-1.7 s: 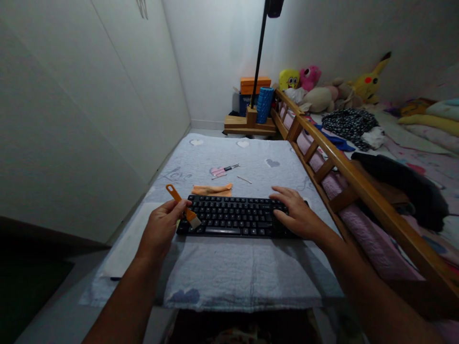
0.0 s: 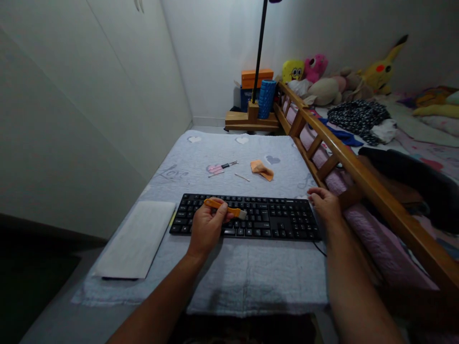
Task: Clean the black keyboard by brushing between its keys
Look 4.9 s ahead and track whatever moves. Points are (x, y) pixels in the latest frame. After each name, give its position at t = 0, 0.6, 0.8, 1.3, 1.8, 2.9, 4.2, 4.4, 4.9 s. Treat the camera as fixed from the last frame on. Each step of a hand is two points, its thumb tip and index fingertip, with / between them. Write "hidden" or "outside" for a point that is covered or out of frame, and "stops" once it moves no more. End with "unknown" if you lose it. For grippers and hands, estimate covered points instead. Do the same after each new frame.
small orange-handled brush: (226, 208) (195, 208) (184, 201) (211, 204) (191, 205) (167, 207) (158, 208) (172, 207) (212, 211)
left hand: (230, 202)/(225, 205) (196, 202)/(195, 204) (189, 195)/(186, 193) (214, 199)/(212, 199) (191, 200)/(192, 197) (168, 202)/(167, 204) (161, 204)/(158, 204) (175, 203)/(172, 203) (216, 206)/(211, 208)

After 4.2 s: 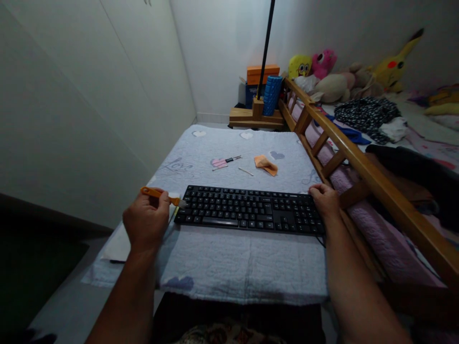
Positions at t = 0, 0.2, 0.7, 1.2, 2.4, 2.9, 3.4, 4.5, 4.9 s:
small orange-handled brush: (164, 197) (177, 197) (216, 202) (183, 201) (179, 200) (152, 198) (218, 205) stops
left hand: (166, 193)/(163, 194) (180, 192)/(177, 193) (220, 197)/(215, 199) (187, 197)/(182, 199) (183, 195)/(177, 196) (159, 193)/(155, 196) (221, 197)/(217, 200) (218, 195)/(216, 198) (217, 198)/(214, 199)

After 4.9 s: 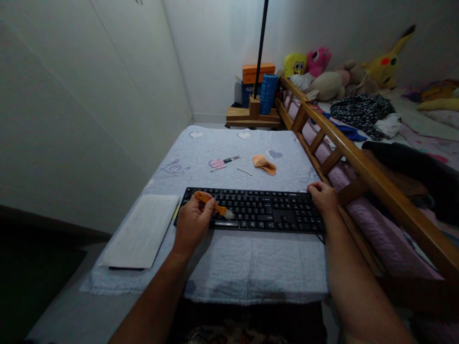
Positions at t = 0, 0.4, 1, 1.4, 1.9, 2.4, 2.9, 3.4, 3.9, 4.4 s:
small orange-handled brush: (214, 205) (181, 201) (214, 203) (195, 200) (214, 206) (176, 204) (196, 204) (190, 205) (166, 204) (158, 204)
left hand: (216, 199)/(213, 201) (184, 195)/(180, 196) (217, 198)/(213, 198) (197, 198)/(195, 199) (218, 201)/(215, 202) (178, 200)/(175, 201) (197, 200)/(193, 199) (193, 201)/(189, 200) (171, 200)/(166, 199) (164, 201)/(159, 201)

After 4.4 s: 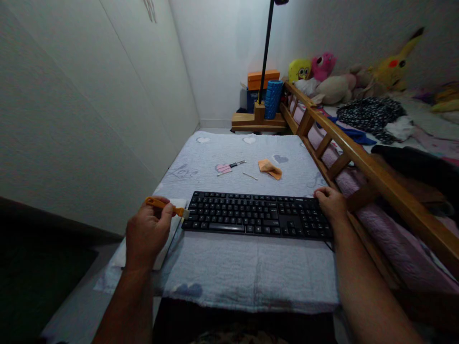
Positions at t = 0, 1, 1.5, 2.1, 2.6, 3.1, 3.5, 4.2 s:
small orange-handled brush: (168, 207) (233, 219) (199, 215) (164, 214) (190, 218) (164, 211) (212, 207) (210, 206)
left hand: (173, 204)/(169, 204) (236, 215)/(232, 215) (202, 211)/(198, 209) (169, 210)/(164, 210) (195, 213)/(189, 212) (168, 208)/(164, 207) (215, 204)/(211, 202) (213, 202)/(208, 201)

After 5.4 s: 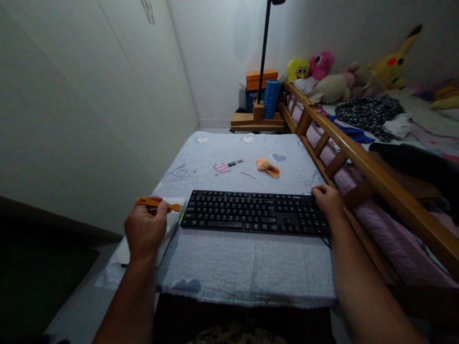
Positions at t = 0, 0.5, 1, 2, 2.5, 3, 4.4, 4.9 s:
small orange-handled brush: (161, 205) (211, 211) (187, 210) (167, 207) (208, 198) (207, 198) (172, 196) (223, 191)
left hand: (165, 202)/(162, 201) (214, 208)/(209, 206) (190, 206)/(186, 205) (171, 204)/(167, 204) (212, 194)/(206, 193) (210, 194)/(206, 194) (175, 195)/(172, 195) (226, 188)/(223, 187)

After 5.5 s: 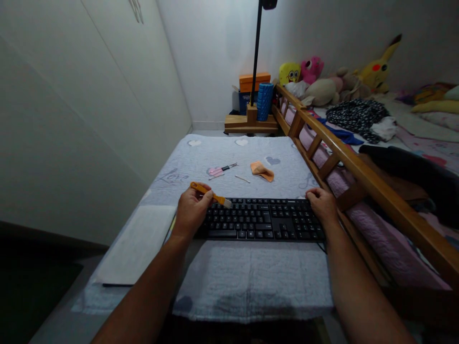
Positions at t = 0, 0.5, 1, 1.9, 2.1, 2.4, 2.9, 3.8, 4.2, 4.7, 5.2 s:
small orange-handled brush: (212, 195) (189, 197) (169, 196) (195, 197) (181, 197) (170, 197) (174, 192) (202, 192) (213, 191) (218, 194) (196, 189)
left hand: (214, 191)/(210, 190) (191, 194)/(189, 191) (173, 192)/(169, 190) (197, 194)/(193, 193) (183, 194)/(180, 193) (172, 195)/(170, 193) (178, 189)/(173, 189) (205, 189)/(201, 189) (216, 189)/(212, 188) (219, 191)/(217, 192) (199, 186)/(194, 185)

